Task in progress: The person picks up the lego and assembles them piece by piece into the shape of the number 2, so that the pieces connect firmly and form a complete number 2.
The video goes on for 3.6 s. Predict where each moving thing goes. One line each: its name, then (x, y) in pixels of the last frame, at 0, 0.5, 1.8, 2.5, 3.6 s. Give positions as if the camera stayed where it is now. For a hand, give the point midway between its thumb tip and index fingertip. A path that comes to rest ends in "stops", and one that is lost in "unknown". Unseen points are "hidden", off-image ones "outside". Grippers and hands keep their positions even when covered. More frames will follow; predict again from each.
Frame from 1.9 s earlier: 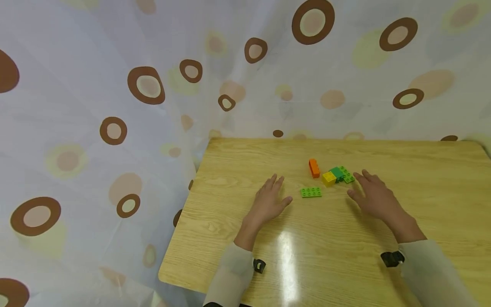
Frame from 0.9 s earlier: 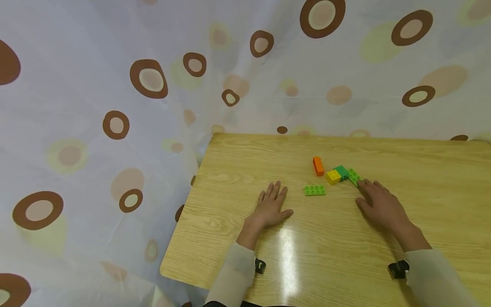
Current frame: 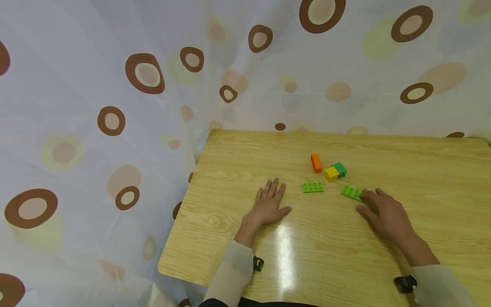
light green flat lego plate: (352, 193) (341, 199) (334, 200) stops
right hand: (359, 200) (348, 198) (341, 196) stops

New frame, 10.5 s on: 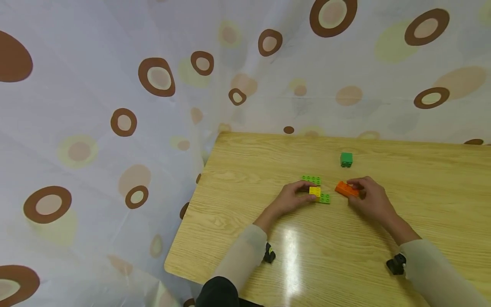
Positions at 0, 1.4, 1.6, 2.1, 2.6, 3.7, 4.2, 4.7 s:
orange long lego brick: (348, 190) (328, 187) (323, 190) stops
right hand: (349, 188) (325, 185) (319, 187) stops

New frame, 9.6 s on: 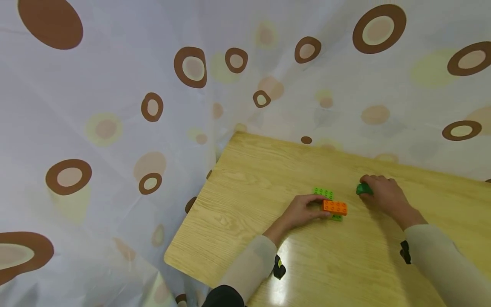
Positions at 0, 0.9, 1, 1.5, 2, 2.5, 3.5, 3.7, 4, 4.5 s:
dark green square lego brick: (363, 189) (353, 191) (352, 195) (346, 203) (345, 203) (345, 204) (346, 205) (346, 205) (342, 208) (341, 208)
right hand: (360, 186) (355, 190) (353, 194) (345, 200) (344, 203) (343, 205) (342, 206) (343, 206) (351, 198) (334, 194)

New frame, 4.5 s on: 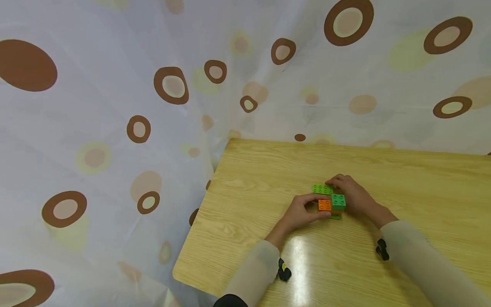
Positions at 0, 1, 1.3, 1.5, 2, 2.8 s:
light green flat lego plate: (323, 189) (341, 179) (333, 193) (333, 195) stops
right hand: (331, 189) (345, 183) (337, 196) (336, 198) stops

